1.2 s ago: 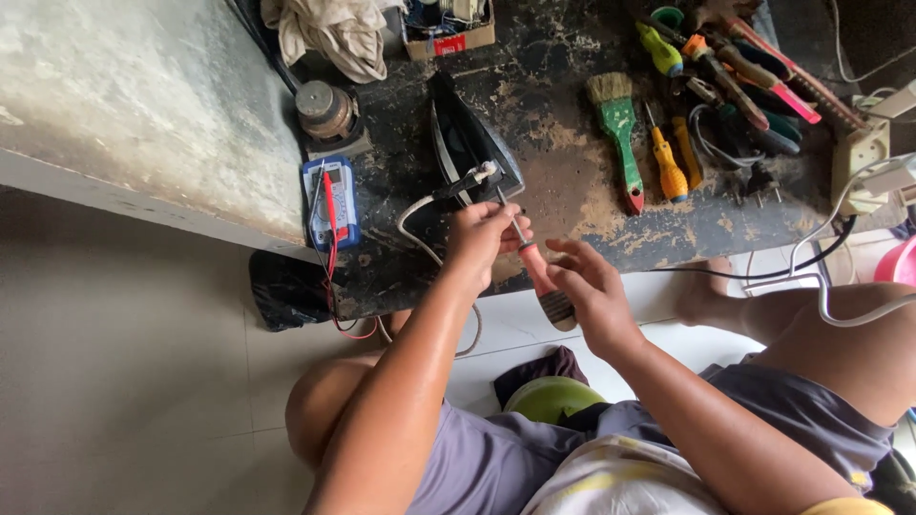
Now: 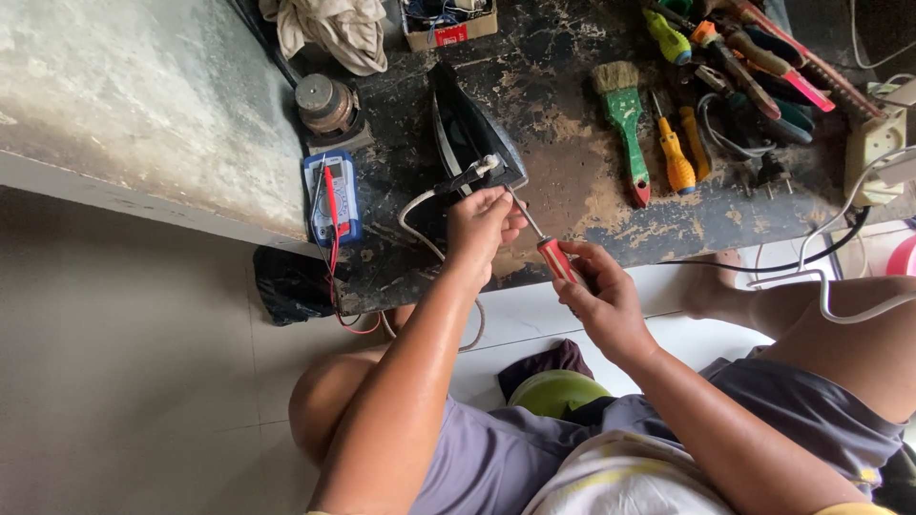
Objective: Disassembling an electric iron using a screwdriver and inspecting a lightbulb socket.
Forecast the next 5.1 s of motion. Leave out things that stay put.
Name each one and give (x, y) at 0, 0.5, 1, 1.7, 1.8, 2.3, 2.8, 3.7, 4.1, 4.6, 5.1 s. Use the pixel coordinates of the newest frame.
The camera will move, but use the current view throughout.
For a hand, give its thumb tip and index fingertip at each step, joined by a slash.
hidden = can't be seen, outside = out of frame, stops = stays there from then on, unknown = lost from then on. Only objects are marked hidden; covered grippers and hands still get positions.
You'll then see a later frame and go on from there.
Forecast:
red-handled screwdriver: (550, 252) (548, 249) (598, 158) (608, 168) stops
left hand: (508, 196)/(508, 192) (502, 195)/(499, 184) (510, 211)/(507, 190) (488, 174)/(486, 165) (486, 172)/(483, 162) (487, 169)/(482, 158) (486, 172)/(486, 156) (488, 175)/(486, 159) stops
right hand: (555, 285)/(558, 247) (555, 279)/(556, 245) (583, 189)/(595, 168) (497, 187)/(502, 186) (499, 185)/(503, 185) (515, 194)/(517, 190) (526, 182)/(525, 174) (501, 180)/(500, 189) (500, 205)/(503, 207) (566, 188)/(561, 177) (506, 178)/(512, 178)

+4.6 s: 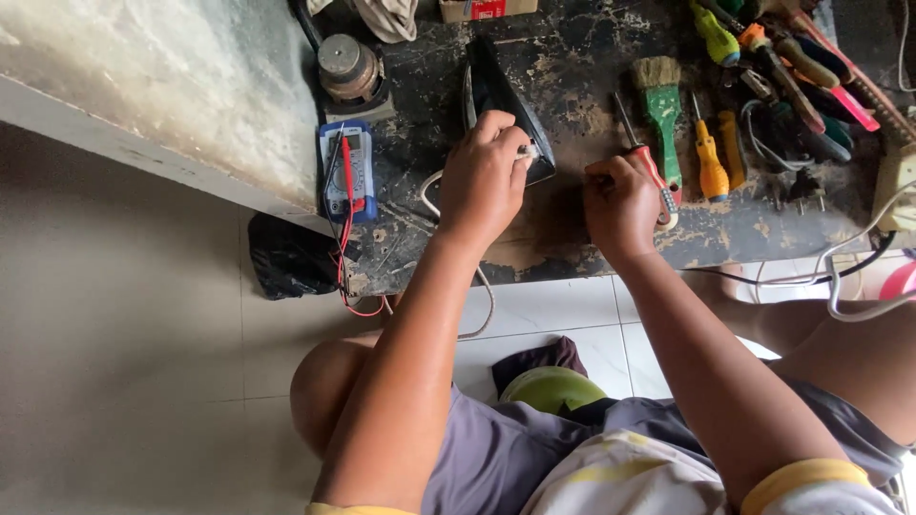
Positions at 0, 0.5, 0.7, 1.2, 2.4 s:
black plastic rear cover of the iron: (537, 170) (535, 169) (535, 169) (534, 167) (587, 184)
right hand: (597, 181)/(593, 169) (538, 165)/(546, 166) (529, 165)/(533, 169) (530, 175)/(531, 171) (602, 195)/(602, 199)

